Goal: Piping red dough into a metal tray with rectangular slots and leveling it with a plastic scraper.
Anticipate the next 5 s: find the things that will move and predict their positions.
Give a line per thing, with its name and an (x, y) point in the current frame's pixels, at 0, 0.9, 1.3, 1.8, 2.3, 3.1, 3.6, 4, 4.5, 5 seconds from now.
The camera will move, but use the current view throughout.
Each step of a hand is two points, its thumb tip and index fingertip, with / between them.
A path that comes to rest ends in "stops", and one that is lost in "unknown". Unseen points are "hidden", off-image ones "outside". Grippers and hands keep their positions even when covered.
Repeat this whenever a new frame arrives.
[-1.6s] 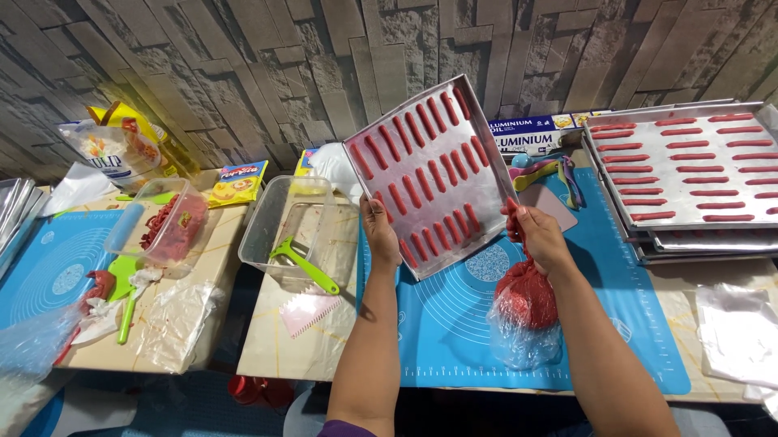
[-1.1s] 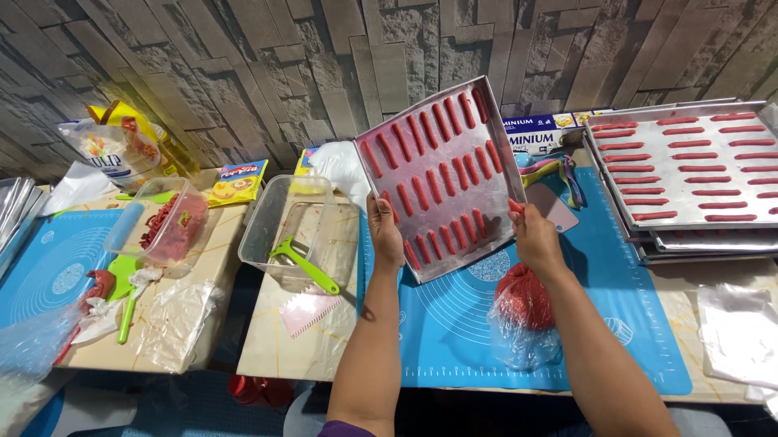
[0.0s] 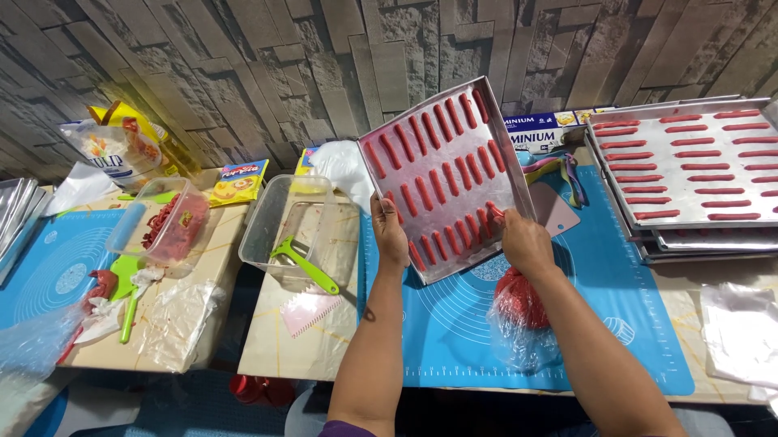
metal baking tray with red dough strips: (444, 180) (436, 178) (434, 178) (437, 177) (439, 175) (426, 181) (423, 194) (429, 202) stops
left hand: (380, 198)/(391, 186) (372, 196)/(382, 183) (372, 197)/(381, 183) (375, 195)/(383, 180) (377, 199)/(384, 182) (362, 198)/(374, 187) (361, 201)/(372, 200) (381, 201)/(351, 200) (422, 210)/(427, 195) (518, 250)/(523, 242)
right hand: (502, 220)/(507, 228) (507, 232)/(507, 236) (506, 232)/(506, 238) (509, 232)/(510, 244) (506, 230)/(510, 247) (522, 217)/(509, 228) (519, 229)/(515, 206) (513, 219)/(510, 216) (521, 237)/(503, 213) (509, 229)/(511, 202)

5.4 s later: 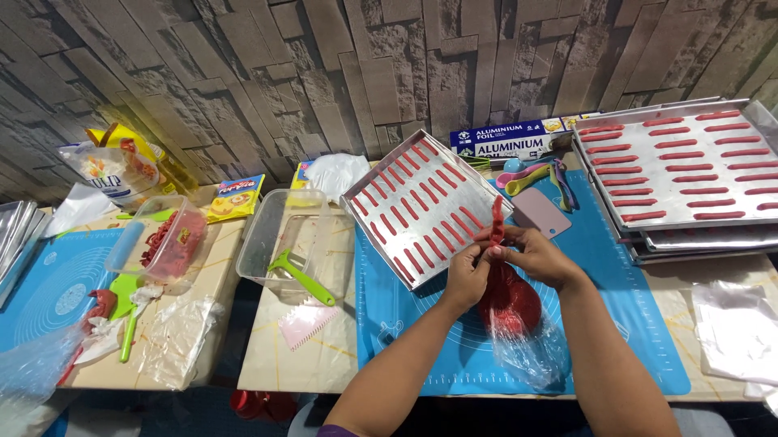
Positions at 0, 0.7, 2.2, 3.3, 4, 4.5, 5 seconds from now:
left hand: (497, 244)/(503, 248) (500, 248)/(504, 261) (497, 249)/(505, 268) (509, 257)/(516, 276) (370, 217)/(357, 207) (374, 223)/(352, 222) (381, 219)/(369, 209)
right hand: (487, 247)/(479, 237) (496, 225)/(491, 232) (501, 225)/(496, 234) (518, 218)/(515, 224) (530, 206)/(514, 204) (531, 202)/(511, 209) (516, 207)/(503, 214)

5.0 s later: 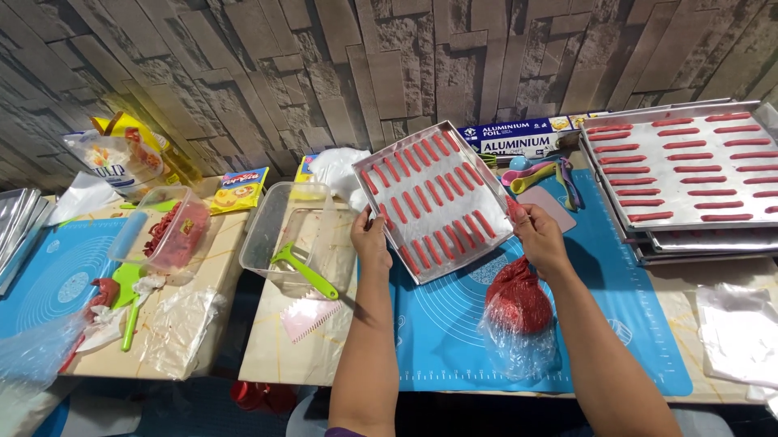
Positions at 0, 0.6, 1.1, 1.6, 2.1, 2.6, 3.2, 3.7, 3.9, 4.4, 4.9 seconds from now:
metal baking tray with red dough strips: (434, 202) (435, 208) (431, 190) (433, 189) (432, 189) (428, 189) stops
left hand: (383, 214)/(371, 204) (374, 206)/(375, 201) (368, 206)/(368, 190) stops
right hand: (519, 204)/(506, 211) (514, 212)/(511, 213) (505, 216)/(512, 215) (498, 217)/(506, 214) (501, 216)/(506, 220) (506, 222)/(507, 224) (514, 230)/(512, 234) (516, 235)/(514, 239) (514, 236)/(515, 240) (512, 235)/(515, 241) (525, 224)/(515, 216)

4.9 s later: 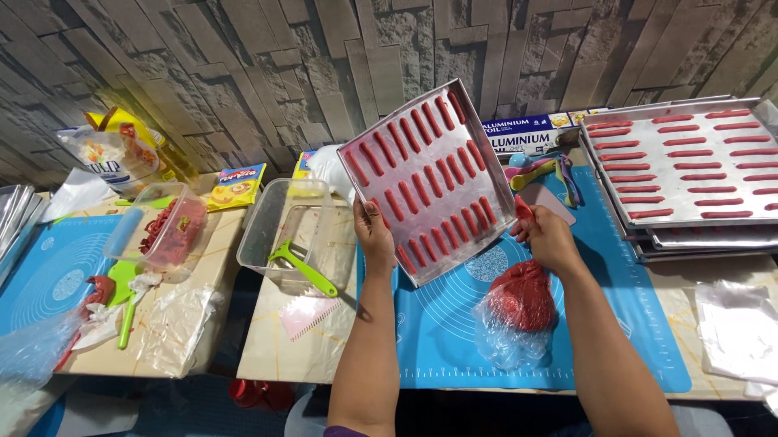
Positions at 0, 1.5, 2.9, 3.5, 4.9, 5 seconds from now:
right hand: (527, 222)/(517, 215) (515, 209)/(518, 214) (517, 223)/(517, 227) (522, 231)/(522, 236) (514, 230)/(518, 241) (512, 228)/(521, 241)

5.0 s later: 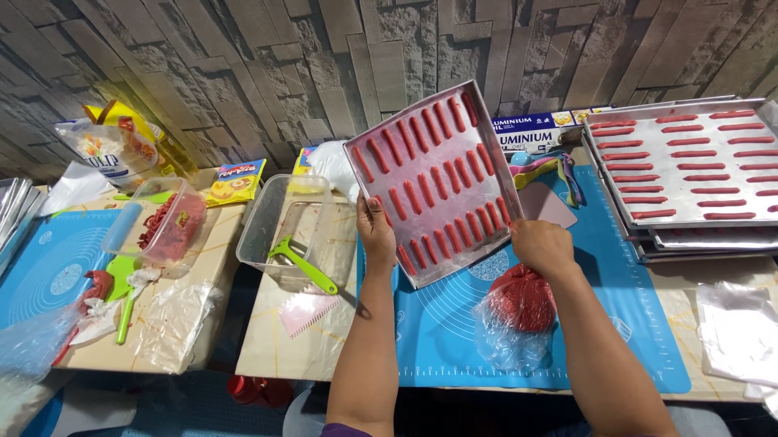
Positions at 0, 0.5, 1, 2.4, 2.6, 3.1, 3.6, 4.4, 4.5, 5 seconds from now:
metal baking tray with red dough strips: (434, 183) (434, 207) (443, 202) stops
piping bag of red dough: (520, 301) (524, 303) (525, 306) (467, 317) (322, 229) (296, 215) (294, 224) stops
left hand: (369, 202)/(366, 183) (365, 204)/(363, 207) (548, 341)/(498, 258) (463, 354)/(463, 325) (335, 256)/(322, 230) (293, 230)/(296, 213) (273, 273)/(298, 254) (429, 296)/(442, 292) (430, 271)/(443, 266) (381, 208)/(359, 205)
right hand: (514, 227)/(522, 241) (523, 224)/(509, 224) (522, 238)/(510, 216) (547, 293)/(522, 262) (538, 299)/(513, 270) (520, 313)/(499, 282) (515, 317)/(495, 288) (538, 220)/(556, 204) (535, 221)/(554, 201) (533, 229)/(563, 199)

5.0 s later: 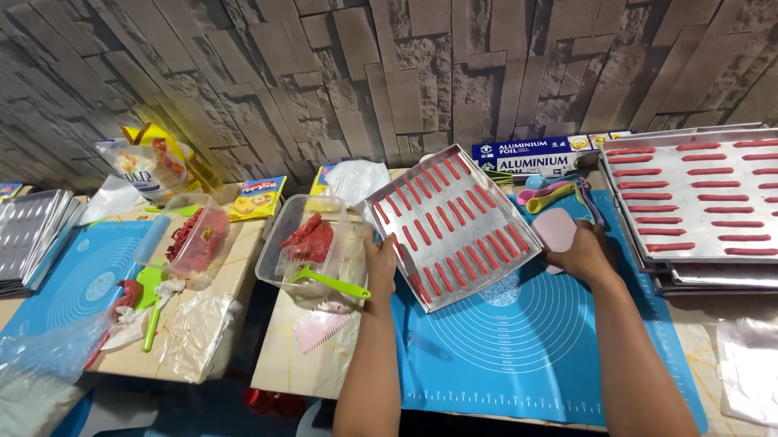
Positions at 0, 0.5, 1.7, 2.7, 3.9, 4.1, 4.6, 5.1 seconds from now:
metal baking tray with red dough strips: (451, 227) (462, 238) (465, 240) (481, 243) (476, 247) (478, 248) stops
pink smooth-edged plastic scraper: (554, 231) (495, 252) (480, 261) (462, 271) (503, 260) (501, 246) (507, 238) (487, 239)
left hand: (392, 232)/(371, 227) (402, 230)/(398, 214) (401, 231)/(399, 217) (412, 235)/(411, 223) stops
right hand: (544, 253)/(575, 224) (521, 260)/(498, 250) (496, 264)/(487, 258) (473, 272)/(465, 267) (522, 246)/(515, 244) (519, 241)/(515, 239) (521, 230)/(514, 221) (501, 236)/(492, 227)

